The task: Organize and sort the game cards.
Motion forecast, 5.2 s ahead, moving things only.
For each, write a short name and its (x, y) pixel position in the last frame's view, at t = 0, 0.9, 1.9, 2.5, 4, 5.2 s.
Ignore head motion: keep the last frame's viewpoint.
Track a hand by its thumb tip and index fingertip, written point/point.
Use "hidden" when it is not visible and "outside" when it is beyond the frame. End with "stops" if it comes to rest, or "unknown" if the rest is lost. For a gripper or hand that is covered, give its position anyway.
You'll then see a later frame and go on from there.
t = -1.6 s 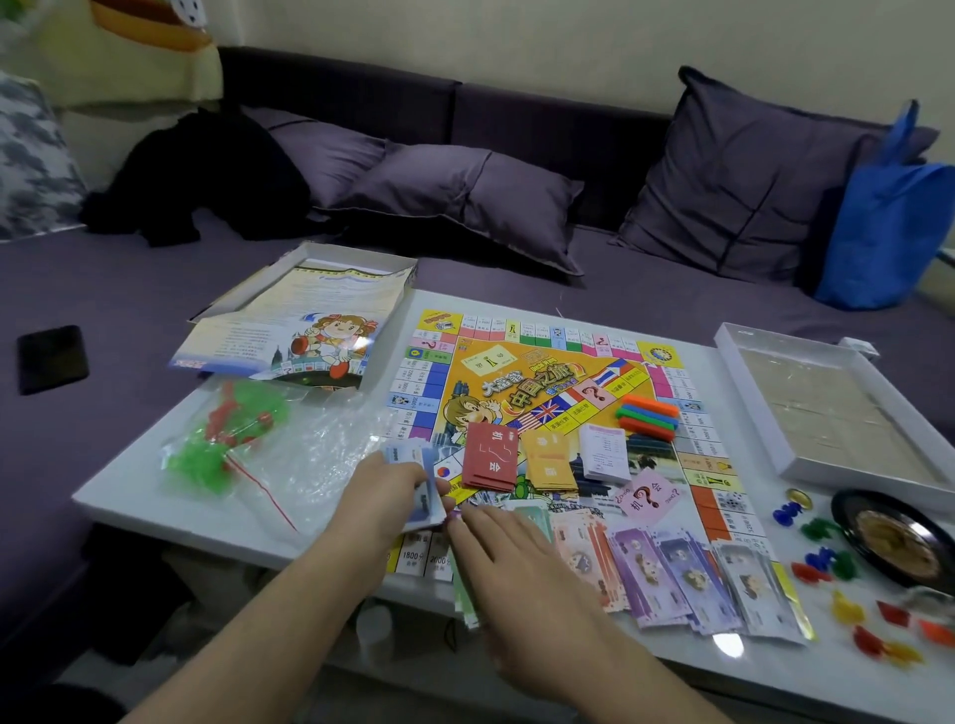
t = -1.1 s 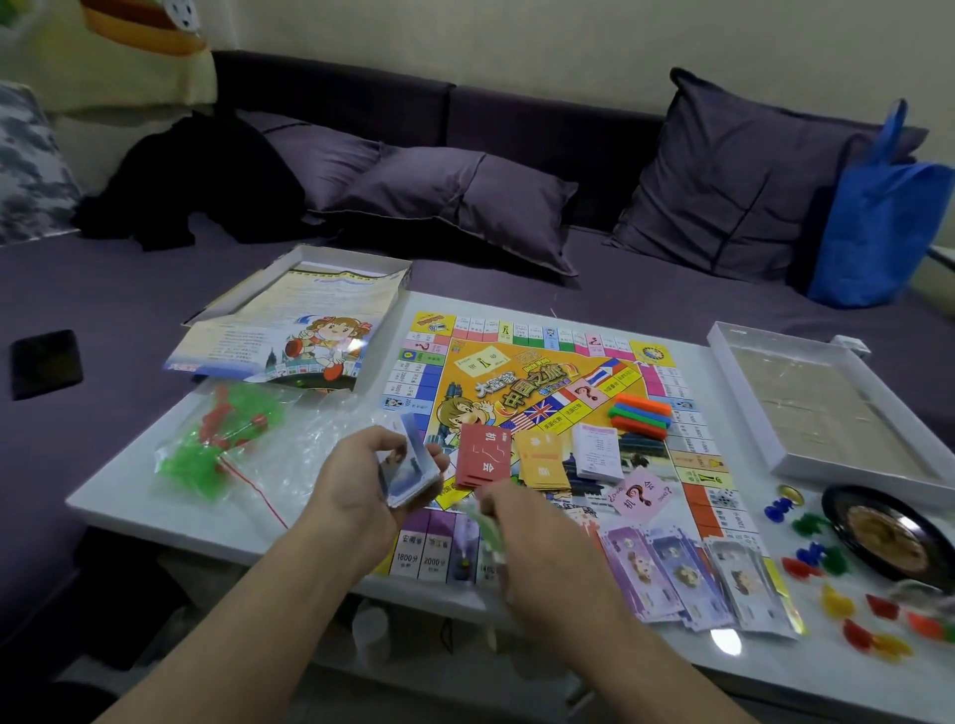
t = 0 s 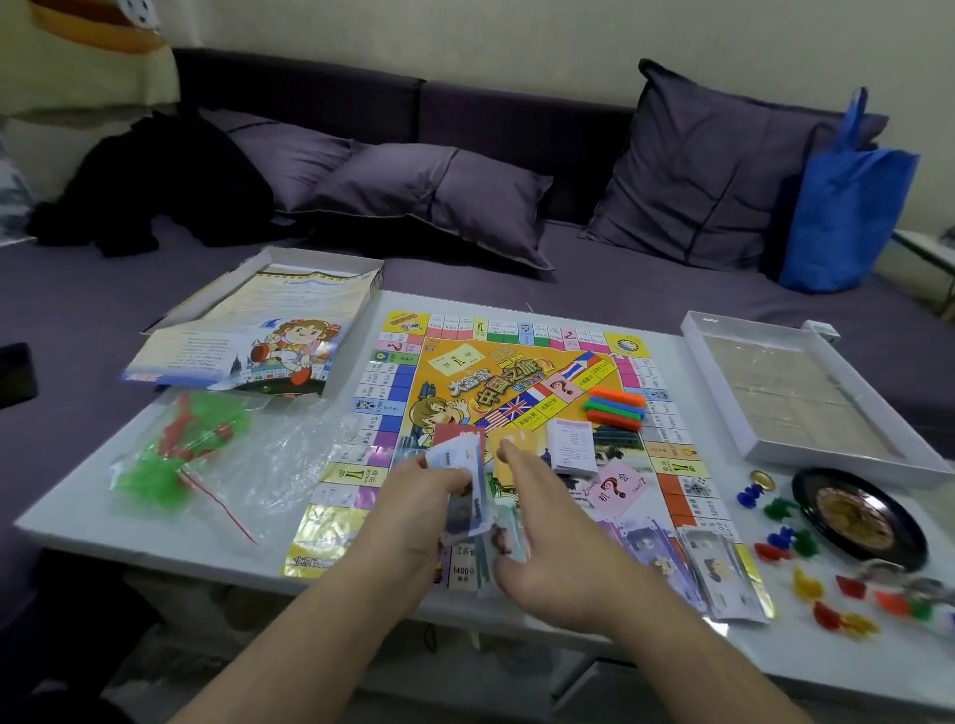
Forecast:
stack of play money with blue top note: (461, 485) (431, 505) (489, 499) (491, 503) (485, 519) (484, 507)
teal play money: (509, 530) (483, 607) (535, 490) hidden hidden hidden
orange-red play money: (550, 552) (550, 552) (550, 552) (550, 552) (550, 552) (593, 530)
left hand: (462, 484)/(467, 462) (426, 506)/(425, 508) (488, 486)/(513, 486) (490, 485)/(516, 483) (485, 520)/(483, 495) (482, 490)/(495, 481)
right hand: (487, 557)/(483, 437) (497, 659)/(451, 550) (536, 517)/(535, 492) (506, 535)/(512, 489) (557, 576)/(557, 437) (569, 544)/(578, 501)

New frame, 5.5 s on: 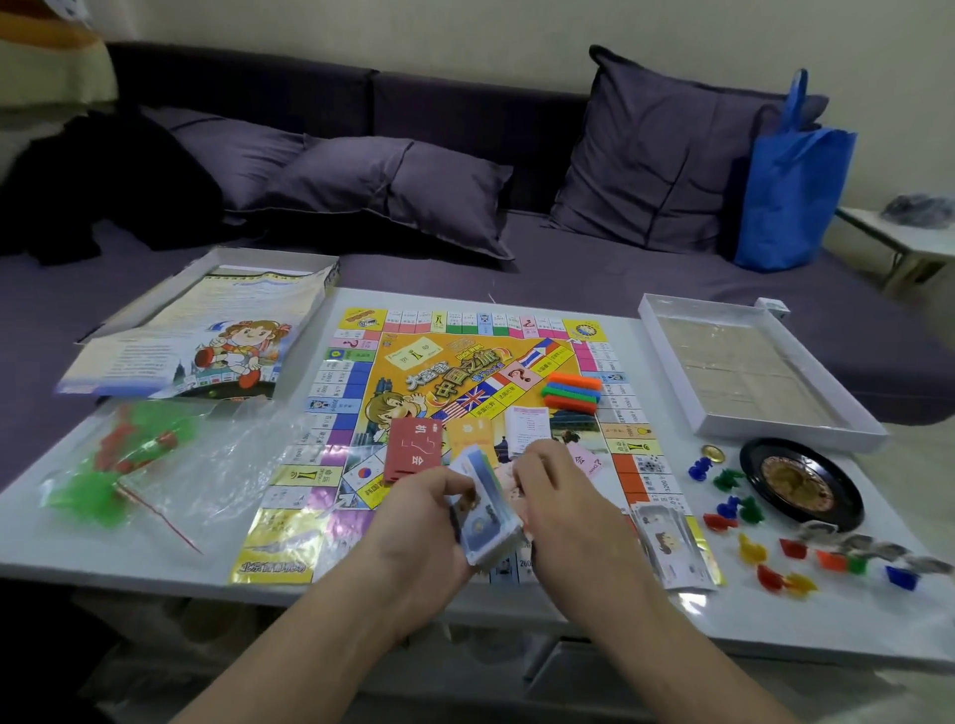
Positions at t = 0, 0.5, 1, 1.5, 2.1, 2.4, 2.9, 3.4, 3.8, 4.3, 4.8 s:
stack of play money with blue top note: (485, 509) (500, 498) (520, 518) (489, 519) (487, 519) (488, 519) (482, 511) (528, 537) (535, 535) (521, 524) (521, 523)
pink-purple play money: (540, 526) (540, 526) (547, 547) (553, 568) (563, 578) (565, 576) (542, 578) (551, 533) hidden hidden hidden
blue-violet play money: (625, 536) (625, 536) (625, 536) (625, 536) (625, 536) (625, 536) (625, 536) (625, 536) (625, 536) (598, 578) (586, 581)
left hand: (476, 491)/(507, 478) (490, 491)/(496, 481) (518, 514)/(519, 490) (493, 514)/(482, 504) (490, 515)/(485, 509) (484, 514)/(484, 510) (482, 502)/(486, 496) (532, 516)/(560, 514) (541, 518)/(550, 517) (528, 516)/(532, 508) (524, 508)/(544, 505)
right hand: (525, 540)/(513, 486) (497, 554)/(484, 447) (516, 575)/(522, 429) (557, 631)/(529, 504) (562, 629)/(552, 499) (577, 621)/(559, 490) (548, 607)/(510, 514) (555, 578)/(538, 486) (547, 594)/(550, 445) (610, 638)/(579, 503) (598, 600)/(555, 534)

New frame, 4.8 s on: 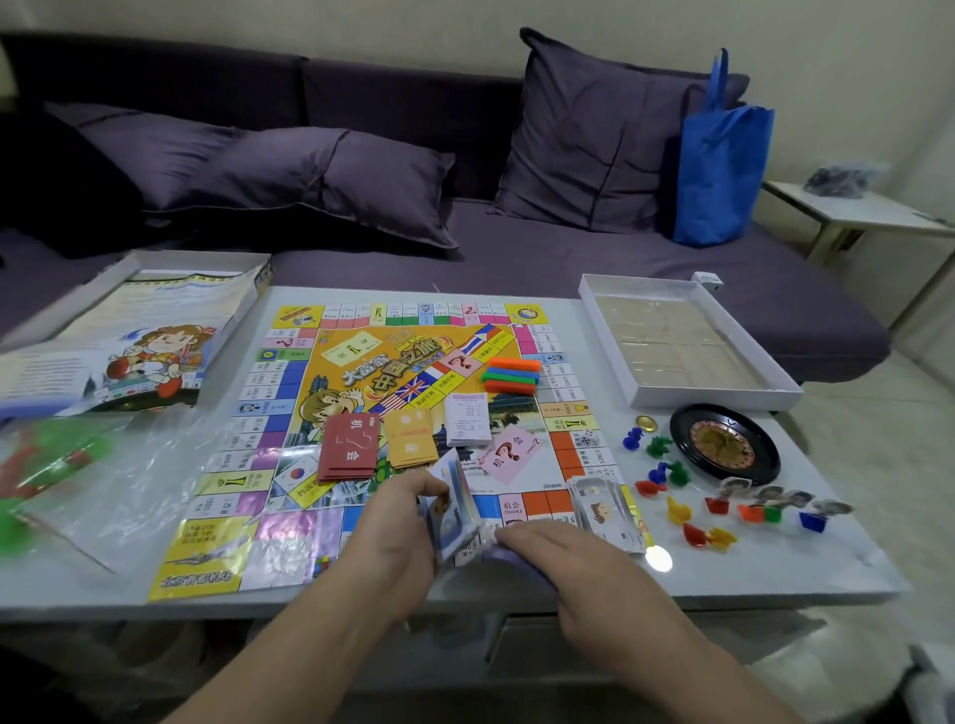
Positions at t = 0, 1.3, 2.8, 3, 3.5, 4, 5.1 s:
stack of play money with blue top note: (452, 508) (496, 501) (487, 502) (480, 499) (473, 502) (453, 492) (426, 508)
grey play money: (606, 515) (606, 515) (549, 602) (562, 544) hidden hidden hidden
left hand: (453, 492)/(477, 488) (501, 484)/(508, 468) (494, 499)/(494, 487) (488, 491)/(494, 487) (470, 489)/(499, 471) (469, 473)/(474, 468) (457, 491)/(473, 485)
right hand: (530, 574)/(485, 515) (500, 563)/(501, 435) (566, 616)/(508, 525) (560, 547)/(535, 500) (485, 526)/(474, 462) (461, 553)/(465, 409) (404, 560)/(410, 425)

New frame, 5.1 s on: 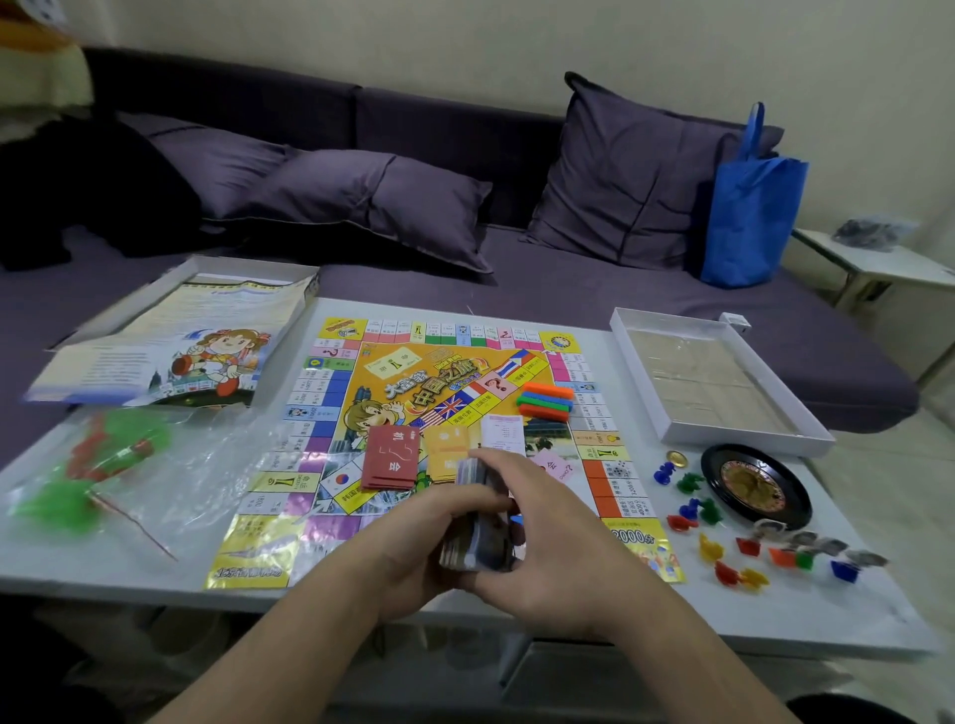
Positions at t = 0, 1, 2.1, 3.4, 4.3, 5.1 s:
stack of play money with blue top note: (477, 522) (468, 505) (373, 385) hidden (380, 396) (380, 396)
red card deck: (391, 457) (391, 457) (391, 457) (385, 421) (501, 432) (538, 469)
left hand: (507, 509)/(520, 505) (486, 457)/(506, 468) (334, 375)/(340, 376) (372, 376)/(366, 387) (514, 431)/(528, 440) (457, 402)/(468, 413)
right hand: (456, 570)/(467, 442) (438, 570)/(472, 405) (349, 398)/(388, 374) (383, 436)/(386, 396) (492, 471)/(501, 401) (519, 487)/(543, 461)

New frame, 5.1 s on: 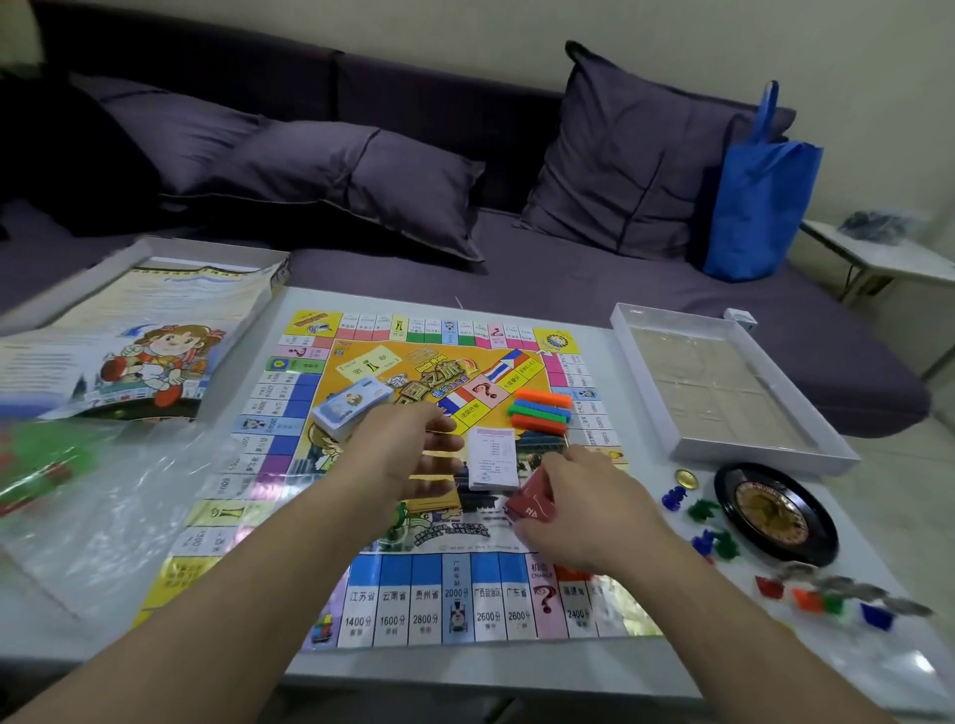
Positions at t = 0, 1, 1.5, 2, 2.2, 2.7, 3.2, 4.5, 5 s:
yellow card deck: (433, 494) (423, 477) (427, 471) (404, 454) (398, 445) (377, 420) hidden (370, 361) (370, 361)
white card deck: (492, 458) hidden hidden hidden hidden hidden hidden (478, 457) (431, 437)
left hand: (439, 420)/(452, 433) (385, 467)/(384, 466) (438, 440)/(428, 456) (416, 425)/(427, 428) (407, 427)/(416, 428) (373, 406)/(382, 421) (297, 354)/(313, 358) (433, 437)/(441, 440) (451, 423)/(469, 426)
right hand: (511, 520)/(539, 488) (431, 497)/(411, 435) (436, 440)/(410, 425) (388, 493)/(380, 377) (377, 492)/(381, 395) (342, 445)/(367, 408) (340, 367)/(377, 343) (479, 499)/(474, 431) (422, 484)/(407, 397)

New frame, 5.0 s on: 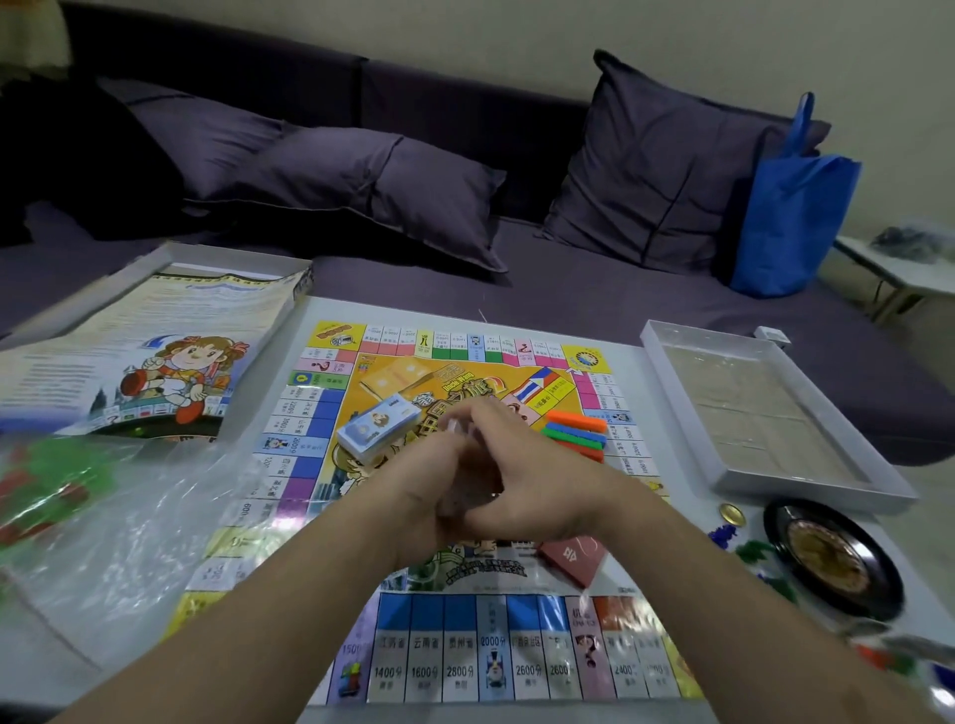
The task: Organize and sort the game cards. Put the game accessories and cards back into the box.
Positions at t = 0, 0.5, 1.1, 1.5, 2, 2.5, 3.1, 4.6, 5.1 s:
white card deck: (466, 466) (459, 426) (485, 362) (479, 376) stops
black toy roulette wheel: (831, 558) (831, 558) (831, 558) (831, 558) (831, 558) (797, 541) (792, 496) (400, 499) (400, 499)
left hand: (489, 453)/(508, 457) (467, 398)/(500, 417) (485, 461)/(482, 459) (483, 460)/(488, 453) (627, 507)/(661, 494) (752, 543)/(795, 535) (712, 520)/(736, 507) (550, 521)/(571, 507) (903, 633)/(896, 577)
right hand: (459, 521)/(442, 423) (447, 458)/(469, 441) (484, 383)/(497, 375) (495, 384)/(500, 378) (727, 487)/(731, 452) (789, 584)/(853, 521) (804, 559)/(865, 479) (608, 529)/(605, 478) outside

